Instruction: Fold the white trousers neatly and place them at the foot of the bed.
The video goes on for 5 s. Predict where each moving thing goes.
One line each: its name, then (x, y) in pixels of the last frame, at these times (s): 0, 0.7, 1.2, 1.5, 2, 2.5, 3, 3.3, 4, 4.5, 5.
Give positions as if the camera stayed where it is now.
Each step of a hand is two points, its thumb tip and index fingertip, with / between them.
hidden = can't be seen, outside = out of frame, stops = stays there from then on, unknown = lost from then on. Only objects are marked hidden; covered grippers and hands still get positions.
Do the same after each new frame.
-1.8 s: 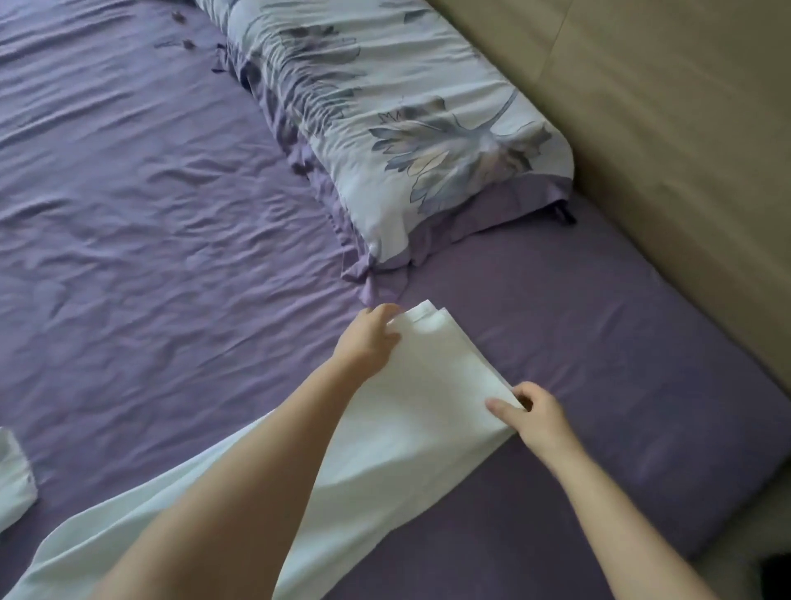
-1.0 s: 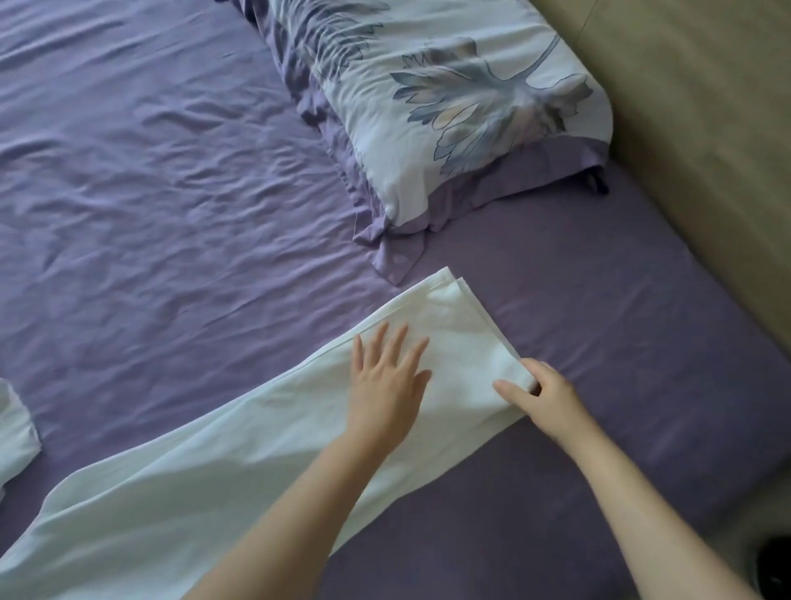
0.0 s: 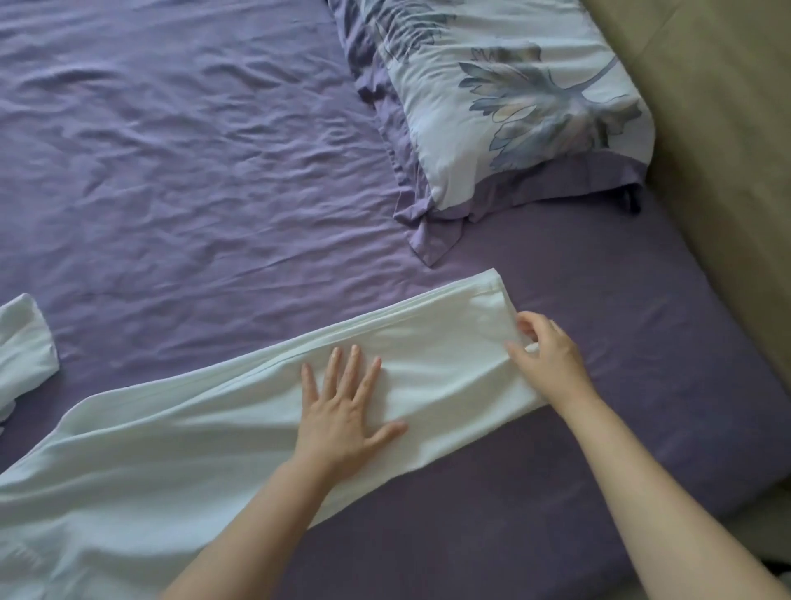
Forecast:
white trousers: (204, 458) (198, 469) (196, 489) (195, 462) (144, 499) (142, 482) (135, 501) (153, 500) (193, 470) (214, 473) (215, 474)
left hand: (401, 417)/(375, 352) (304, 390)/(295, 354) (66, 434)/(73, 429) (35, 474)/(28, 439) (12, 483)/outside outside (34, 557)/outside (24, 564)/outside outside (171, 506)/(190, 485) (236, 364)/(231, 356)
right hand: (510, 346)/(516, 322) (425, 293)/(421, 279) (165, 424)/(164, 419) (64, 447)/(80, 449) (43, 382)/(67, 367) (60, 378)/(70, 372) (54, 472)/(71, 413) (87, 494)/(110, 429) (266, 531)/(251, 536) (317, 490)/(315, 464) (356, 496)/(348, 497)

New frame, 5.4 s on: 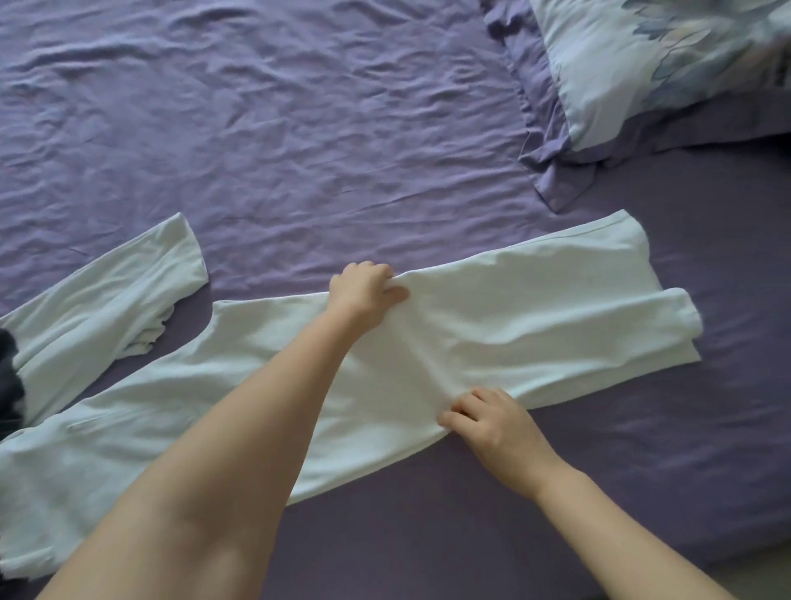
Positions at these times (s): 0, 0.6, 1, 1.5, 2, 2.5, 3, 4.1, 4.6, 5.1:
white trousers: (346, 396) (416, 375) (460, 363) (496, 357) (382, 363) (343, 387) (368, 379) (82, 497) (82, 527) (388, 394)
left hand: (402, 284)/(385, 289) (516, 260)/(514, 246) (547, 236)/(531, 247) (604, 238)/(592, 230) (568, 350)/(557, 313) (516, 405)/(473, 342) (251, 448)/(223, 410) outside outside (312, 403)/(301, 340)
right hand: (476, 430)/(451, 421) (622, 356)/(635, 336) (673, 341)/(687, 339) (696, 340)/(710, 340) (605, 323)/(607, 287) (527, 376)/(529, 334) (306, 490)/(298, 429) outside outside (396, 386)/(400, 329)

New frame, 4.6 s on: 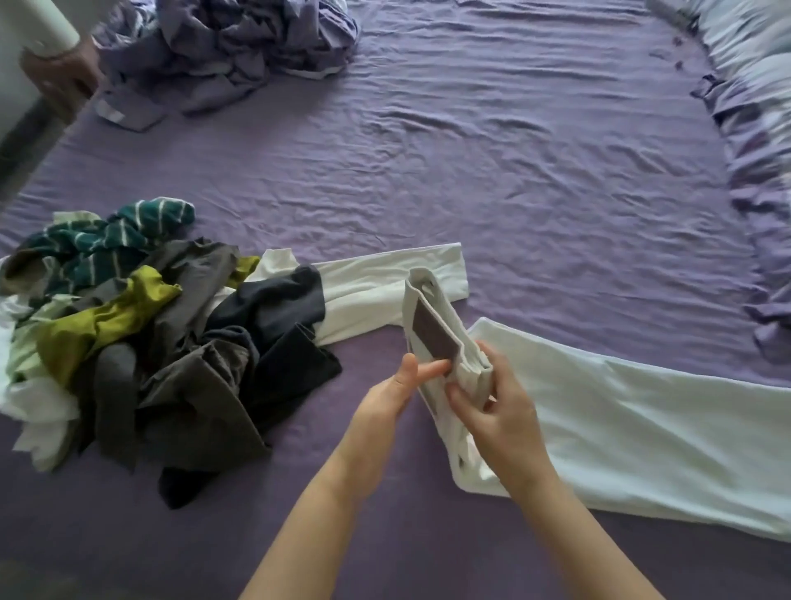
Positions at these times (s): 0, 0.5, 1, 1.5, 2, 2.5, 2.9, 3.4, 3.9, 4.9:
white trousers: (569, 421) (659, 437) (672, 438) (678, 435) (682, 439) (783, 444) outside outside (773, 454) outside
left hand: (417, 357)/(456, 363) (581, 418)/(586, 370) (583, 457)/(581, 405) (585, 436)/(576, 386) (541, 416)/(498, 363) (627, 351)/(644, 358) outside (769, 491)/(787, 450) (777, 499)/(747, 414) outside
right hand: (443, 386)/(460, 338) (676, 434)/(715, 394) (664, 454)/(675, 422) (632, 430)/(639, 398) (585, 421)/(597, 386) (609, 410)/(649, 348) outside outside outside outside

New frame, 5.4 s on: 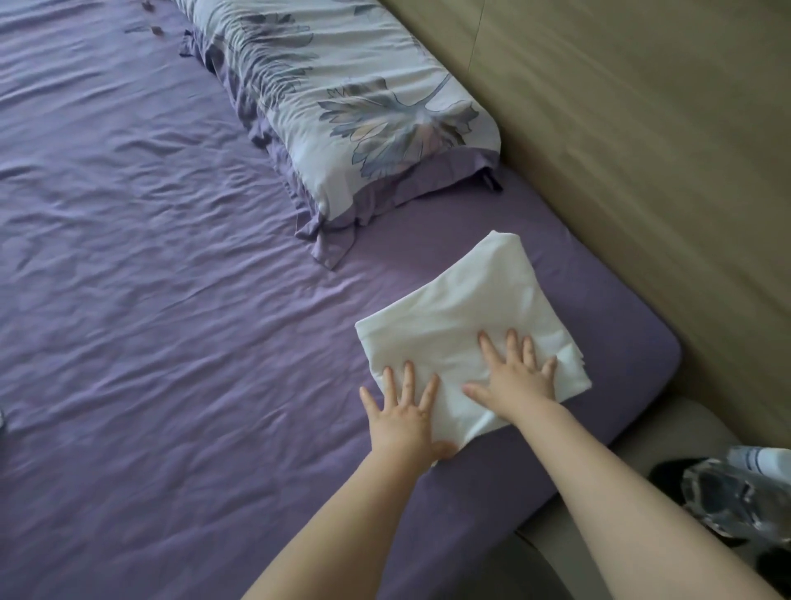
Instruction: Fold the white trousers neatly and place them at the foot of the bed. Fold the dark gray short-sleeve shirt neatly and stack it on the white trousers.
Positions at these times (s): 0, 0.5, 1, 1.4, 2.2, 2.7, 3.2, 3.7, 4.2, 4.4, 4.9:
left hand: (453, 440)/(432, 370) (309, 493)/(297, 471) outside unknown
right hand: (462, 380)/(481, 328) (353, 460)/(365, 437) outside outside outside outside unknown

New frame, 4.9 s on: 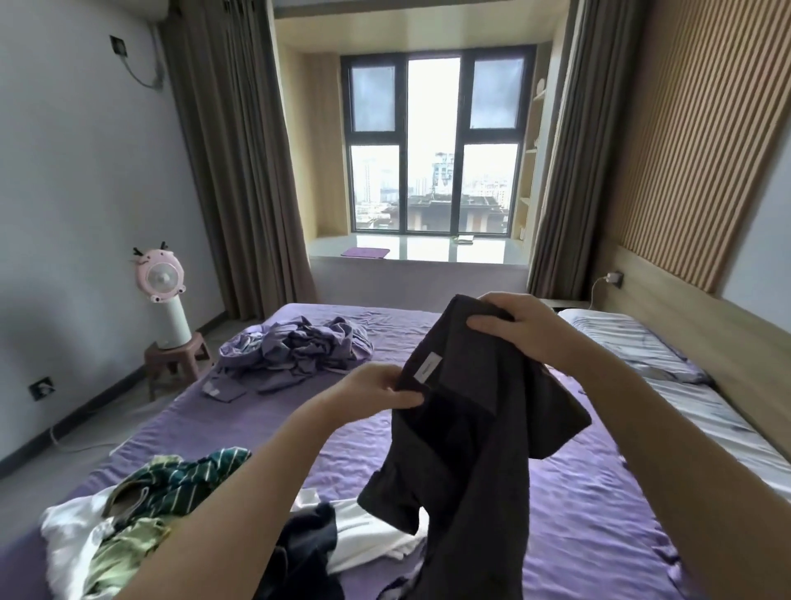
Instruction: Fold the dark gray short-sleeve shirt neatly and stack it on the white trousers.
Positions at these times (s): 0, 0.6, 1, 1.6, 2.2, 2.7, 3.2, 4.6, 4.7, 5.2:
dark gray short-sleeve shirt: (476, 445) (400, 435) (374, 421) (364, 477) outside outside outside (444, 587) stops
left hand: (418, 399)/(422, 386) (356, 338)/(372, 314) (328, 319)/(318, 332) (344, 345)/(334, 350) (408, 476)/(383, 508) (451, 526)/(444, 526) (431, 514)/(432, 519) (387, 498)/(379, 490) (378, 499)/(381, 482) (402, 527)/(393, 499)
right hand: (467, 320)/(464, 322) (486, 298)/(485, 298) (457, 284)/(455, 286) (486, 340)/(479, 348) (539, 470)/(553, 485) (565, 536)/(563, 534) (542, 521)/(543, 522) (431, 497)/(432, 477) (418, 509)/(415, 487) (406, 508)/(411, 488)

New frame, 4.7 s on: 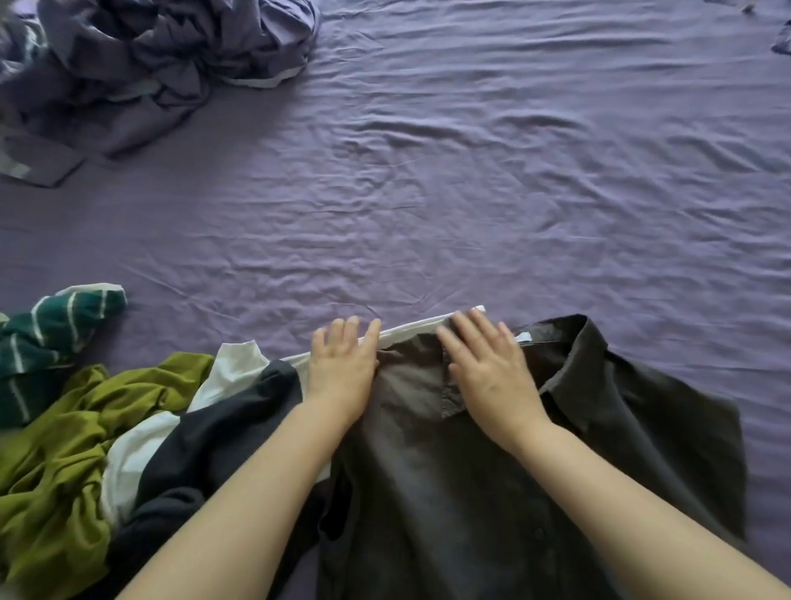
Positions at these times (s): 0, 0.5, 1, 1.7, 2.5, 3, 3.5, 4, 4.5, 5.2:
dark gray short-sleeve shirt: (513, 482) (516, 475) (537, 494) (548, 481) (536, 462) (531, 488) (527, 548) (528, 572) (544, 599) outside
left hand: (373, 351)/(375, 314) (425, 399)/(402, 339) (590, 382)/(583, 328) (564, 351)/(557, 313) (504, 338)/(491, 317) (508, 366)/(507, 323) (545, 566)/(535, 499) outside outside outside
right hand: (455, 368)/(446, 329) (430, 364)/(435, 318) (666, 388)/(671, 358) (634, 399)/(634, 361) (565, 367)/(582, 327) (543, 377)/(551, 333) outside/(644, 563) outside outside outside

